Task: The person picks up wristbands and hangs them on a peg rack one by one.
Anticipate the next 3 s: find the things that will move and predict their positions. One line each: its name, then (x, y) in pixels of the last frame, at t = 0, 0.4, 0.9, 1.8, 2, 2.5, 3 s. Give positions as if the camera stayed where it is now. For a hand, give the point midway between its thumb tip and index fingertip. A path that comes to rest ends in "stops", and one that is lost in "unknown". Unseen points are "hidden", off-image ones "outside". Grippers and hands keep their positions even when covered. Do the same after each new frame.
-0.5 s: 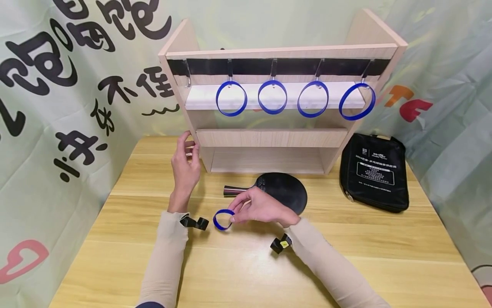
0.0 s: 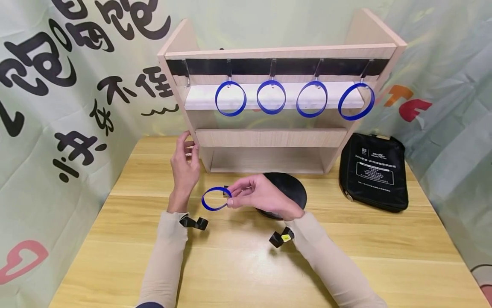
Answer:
blue wristband: (216, 198) (209, 177) (193, 148) (181, 99) (184, 97) (188, 102) (192, 103)
right hand: (231, 202) (224, 183) (210, 158) (188, 113) (189, 112) (195, 118) (203, 119)

